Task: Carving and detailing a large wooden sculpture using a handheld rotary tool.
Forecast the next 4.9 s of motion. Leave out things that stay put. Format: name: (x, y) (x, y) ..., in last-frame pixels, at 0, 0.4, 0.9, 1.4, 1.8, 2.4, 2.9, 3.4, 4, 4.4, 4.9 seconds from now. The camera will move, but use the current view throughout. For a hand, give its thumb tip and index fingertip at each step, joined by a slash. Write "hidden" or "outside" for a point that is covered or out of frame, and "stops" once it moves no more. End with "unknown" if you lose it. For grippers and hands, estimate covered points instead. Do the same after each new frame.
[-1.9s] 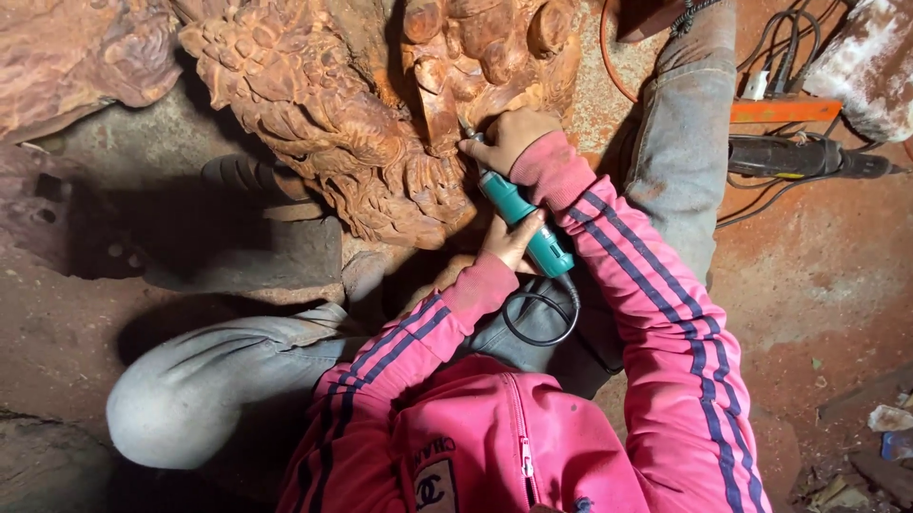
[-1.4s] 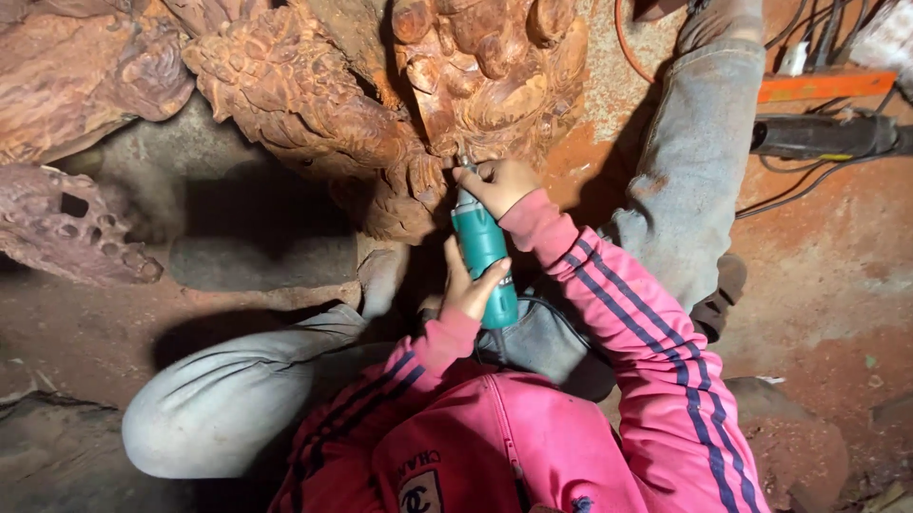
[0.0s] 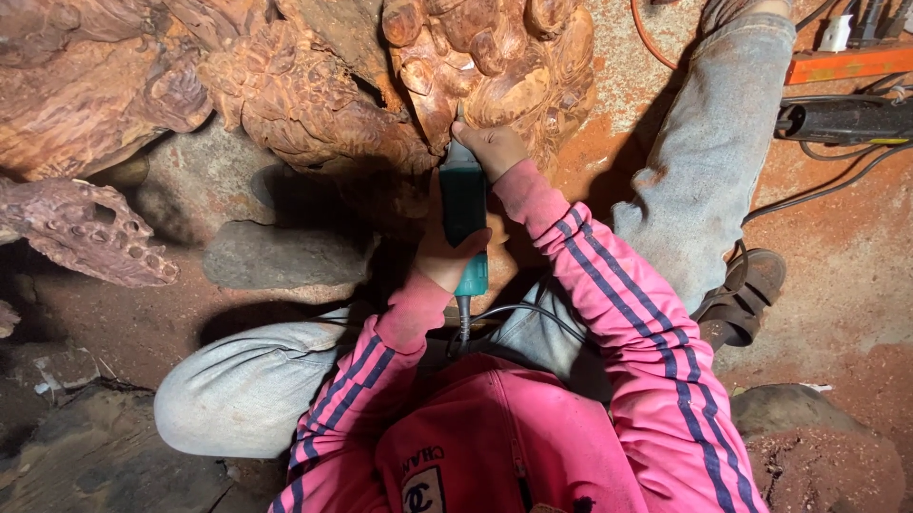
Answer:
teal rotary carving tool: (464, 214) (465, 216) (468, 217) (471, 221) (469, 218) (474, 221) (478, 225) (484, 244) (479, 230) stops
left hand: (494, 218)/(436, 162) (495, 224)/(435, 169) (499, 224)/(441, 178) (506, 226)/(449, 185) (498, 219)/(440, 172) (505, 226)/(449, 185) (508, 224)/(453, 187) (507, 247)/(454, 210) (500, 238)/(451, 200) stops
right hand: (446, 129)/(466, 163) (454, 130)/(472, 164) (455, 130)/(472, 161) (452, 133)/(463, 162) (459, 132)/(472, 162) (463, 136)/(465, 160) (461, 134)/(459, 154) (461, 161)/(483, 193) (456, 148)/(484, 185) (465, 151)/(490, 183) (473, 138)/(469, 168)

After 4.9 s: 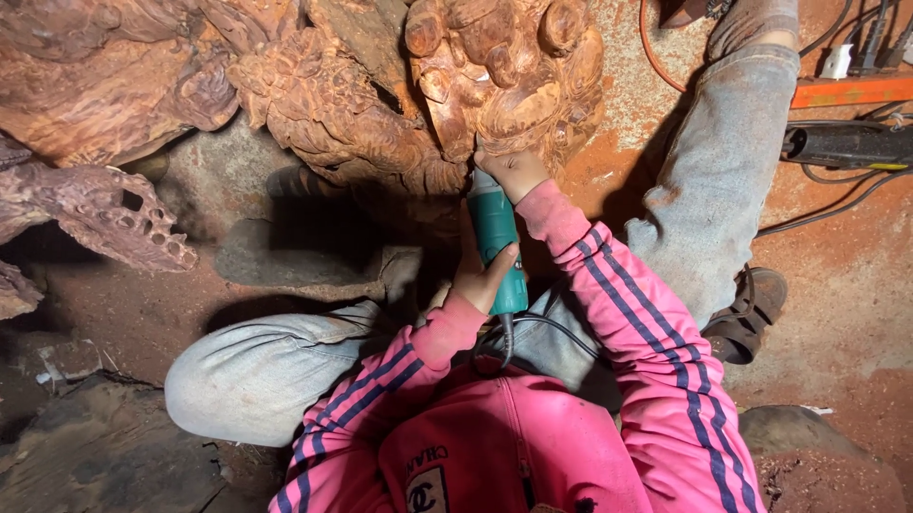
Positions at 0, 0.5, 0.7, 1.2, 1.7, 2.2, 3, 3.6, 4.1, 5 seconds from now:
teal rotary carving tool: (495, 235) (494, 227) (497, 229) (503, 247) (484, 235) (484, 246) (517, 275) stops
left hand: (517, 246)/(464, 206) (517, 233)/(462, 189) (519, 234)/(465, 193) (530, 252)/(473, 208) (517, 244)/(457, 212) (529, 276)/(470, 220) (525, 306)/(490, 247) (541, 309)/(495, 241) (548, 309)/(491, 238) (464, 160)/(449, 116)
right hand: (489, 147)/(483, 176) (471, 144)/(497, 179) (471, 145)/(501, 181) (477, 163)/(511, 204) (468, 164)/(480, 186) (466, 185)/(475, 209) (520, 193)/(512, 214) (517, 196)/(509, 217) (507, 198)/(504, 222) (523, 191)/(512, 214)

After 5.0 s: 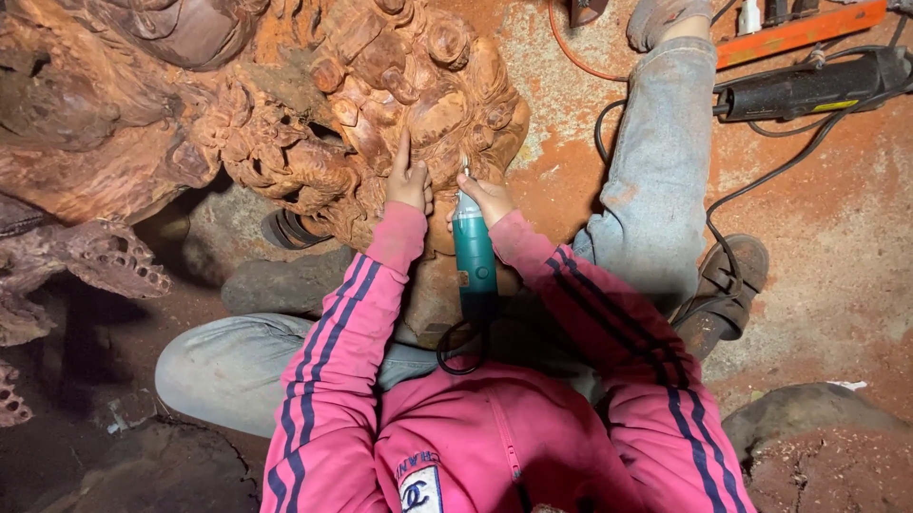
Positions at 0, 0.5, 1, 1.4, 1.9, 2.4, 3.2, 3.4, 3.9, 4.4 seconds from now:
left hand: (418, 164)/(399, 130) (430, 173)/(409, 142) (436, 177)/(419, 142) (432, 179)/(418, 144) (428, 177)/(415, 142) (414, 155)/(437, 146) (403, 150)/(424, 143) (400, 146)/(420, 137) (405, 160)/(425, 151) (392, 161)/(417, 149)

